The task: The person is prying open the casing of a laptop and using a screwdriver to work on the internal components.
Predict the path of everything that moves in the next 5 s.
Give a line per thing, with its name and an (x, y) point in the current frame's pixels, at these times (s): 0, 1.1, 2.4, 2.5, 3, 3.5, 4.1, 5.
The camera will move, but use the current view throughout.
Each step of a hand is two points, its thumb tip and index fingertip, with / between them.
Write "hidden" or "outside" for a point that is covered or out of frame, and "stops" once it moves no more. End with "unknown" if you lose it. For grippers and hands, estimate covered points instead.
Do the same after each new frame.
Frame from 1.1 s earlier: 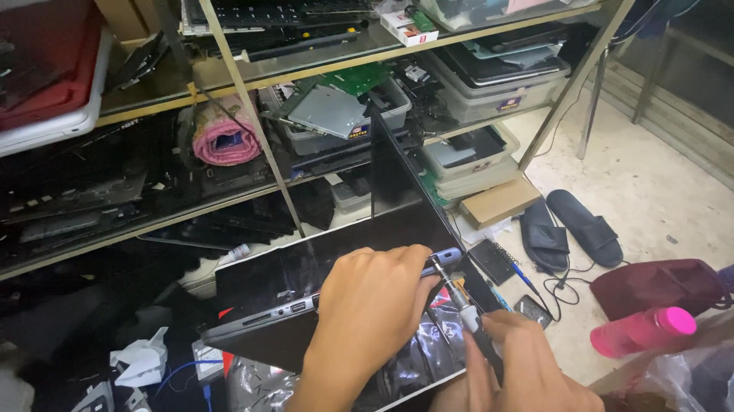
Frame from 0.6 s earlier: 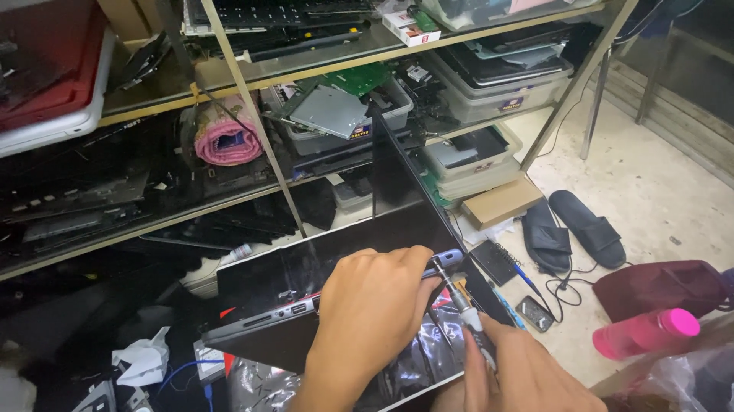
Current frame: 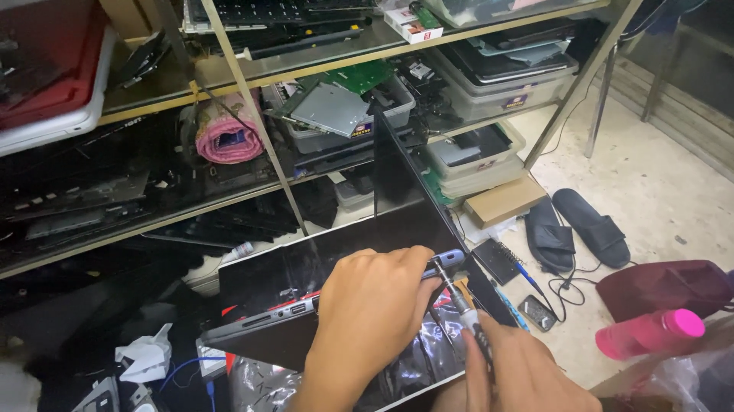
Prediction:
open dark blue-gray laptop: (407, 243) (407, 278) (396, 280) stops
screwdriver with gray and black handle: (471, 320) (577, 304) (498, 263) stops
left hand: (437, 282)/(414, 280) (338, 310)/(322, 291) (295, 325)/(276, 313) (296, 322)/(276, 312) (310, 322)/(280, 315) (287, 322)/(273, 320) (296, 325)/(286, 326) (281, 339)/(293, 322)
right hand: (474, 326)/(481, 319) (562, 315)/(568, 303) (463, 259)/(458, 235) stops

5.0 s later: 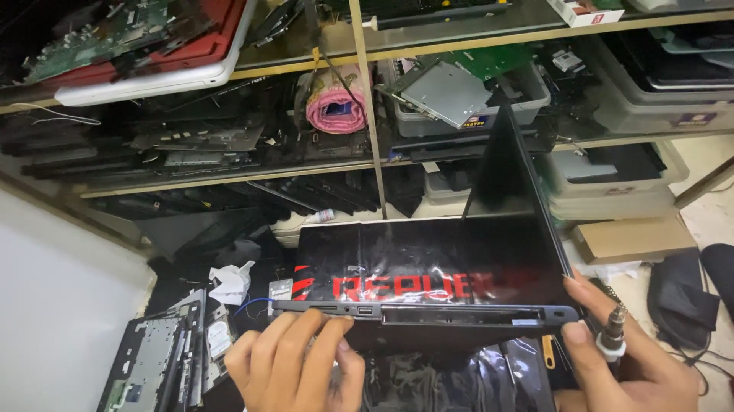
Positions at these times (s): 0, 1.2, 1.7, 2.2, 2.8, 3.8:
open dark blue-gray laptop: (470, 316) (481, 321) (481, 320) (473, 315) (462, 320) (447, 328)
screwdriver with gray and black handle: (611, 341) (610, 360) (612, 358) (567, 368) (522, 378) (490, 391)
left hand: (331, 337)/(346, 323) (349, 339)/(350, 322) (347, 341)/(351, 322) (346, 341)/(358, 318) (346, 343)/(355, 319) (338, 351)/(350, 328)
right hand: (567, 322)/(565, 285) (572, 350)/(558, 303) (567, 337)/(559, 296) unknown

